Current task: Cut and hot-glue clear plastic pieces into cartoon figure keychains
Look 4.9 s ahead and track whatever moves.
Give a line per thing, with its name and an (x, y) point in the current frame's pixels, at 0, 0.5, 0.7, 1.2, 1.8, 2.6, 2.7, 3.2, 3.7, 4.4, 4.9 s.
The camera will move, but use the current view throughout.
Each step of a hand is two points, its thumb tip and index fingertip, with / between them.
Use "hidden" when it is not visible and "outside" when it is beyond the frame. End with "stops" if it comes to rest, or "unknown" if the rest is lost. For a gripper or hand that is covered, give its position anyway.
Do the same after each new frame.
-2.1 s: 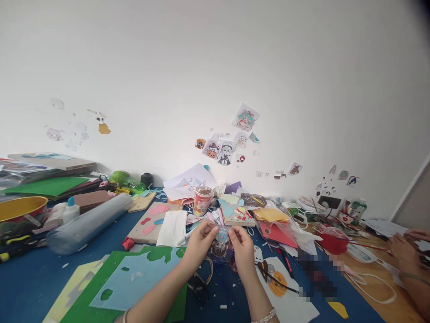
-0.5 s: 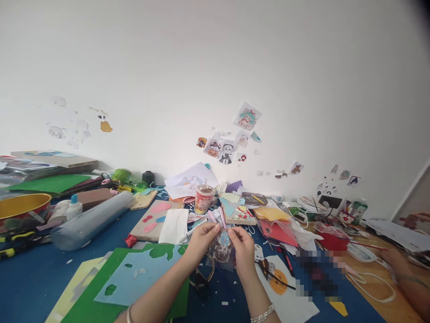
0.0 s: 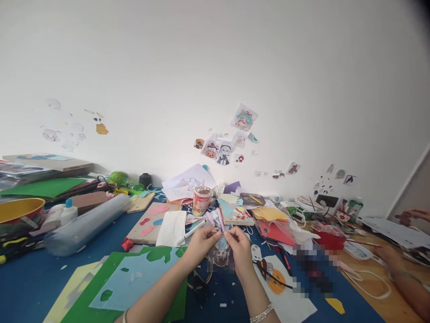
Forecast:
clear plastic piece with cartoon figure: (220, 251) (220, 255) (221, 257) (220, 255) (218, 253) (220, 233) (221, 233) (221, 231) (226, 233) (222, 229) (202, 221)
blue hot glue gun: hidden hidden hidden hidden hidden (225, 255) (225, 255) (225, 255) (225, 255) (225, 255) (221, 247)
left hand: (225, 231)/(219, 241) (221, 234)/(213, 245) (221, 235)/(213, 246) (219, 235)/(215, 244) (219, 230)/(210, 240) (205, 217)/(198, 231) (202, 214)/(197, 231) (217, 225)/(213, 235) (222, 237)/(229, 226) (219, 227)/(218, 218) (198, 210)/(198, 214)
right hand: (226, 231)/(227, 239) (224, 232)/(228, 244) (224, 231)/(226, 245) (224, 232)/(221, 240) (237, 223)/(234, 233) (231, 227)/(227, 227) (234, 226)/(230, 226) (231, 227)/(226, 225) (236, 225)/(230, 220) (235, 231)/(231, 221) (230, 253)/(222, 238)

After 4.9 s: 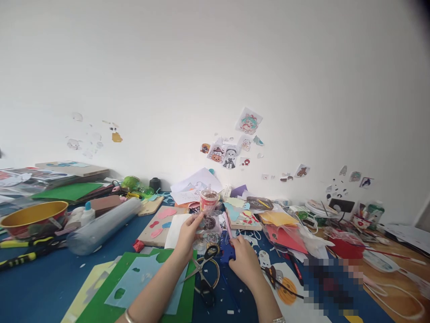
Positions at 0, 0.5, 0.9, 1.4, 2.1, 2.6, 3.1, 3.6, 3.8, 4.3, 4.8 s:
clear plastic piece with cartoon figure: (209, 224) (213, 231) (221, 232) (220, 230) (219, 226) (220, 222) (219, 221) (218, 224) stops
blue hot glue gun: (228, 250) (241, 227) (243, 227) (239, 235) (239, 234) (246, 233) stops
left hand: (204, 213)/(205, 217) (209, 217)/(211, 221) (222, 225)/(222, 227) (222, 225)/(222, 225) (218, 226)/(221, 217) (216, 225)/(220, 219) (215, 225)/(220, 217) (216, 227)/(222, 220) stops
right hand: (238, 257)/(229, 242) (238, 235)/(238, 225) (237, 233)/(231, 233) (234, 237)/(234, 237) (240, 232)/(237, 248) (246, 231)/(239, 245) (243, 231)/(237, 248) (242, 232)/(239, 250) (242, 232)/(240, 251) (244, 232)/(239, 248) (244, 231)/(238, 248)

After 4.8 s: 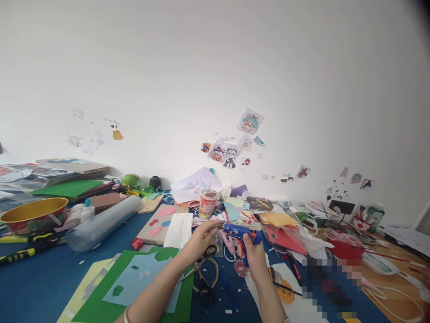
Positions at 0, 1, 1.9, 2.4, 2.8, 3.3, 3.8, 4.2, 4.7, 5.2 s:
blue hot glue gun: (243, 233) (244, 233) (247, 233) (249, 232) (251, 231) (253, 231) (254, 230) (255, 229) (247, 230) (228, 241)
right hand: (244, 231)/(237, 247) (245, 231)/(241, 248) (247, 230)/(245, 249) (249, 229)/(246, 249) (251, 228)/(247, 245) (251, 227)/(248, 243) (253, 226)/(249, 243) (253, 226)/(251, 243) (242, 229)/(243, 233) (232, 240)/(228, 227)

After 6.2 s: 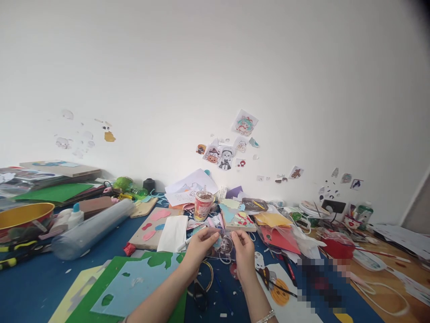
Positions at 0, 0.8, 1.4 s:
left hand: (221, 231)/(221, 232) (224, 237)/(221, 238) (221, 237)/(226, 242)
right hand: (232, 231)/(232, 239) (226, 236)/(224, 240) (226, 236)/(225, 237)

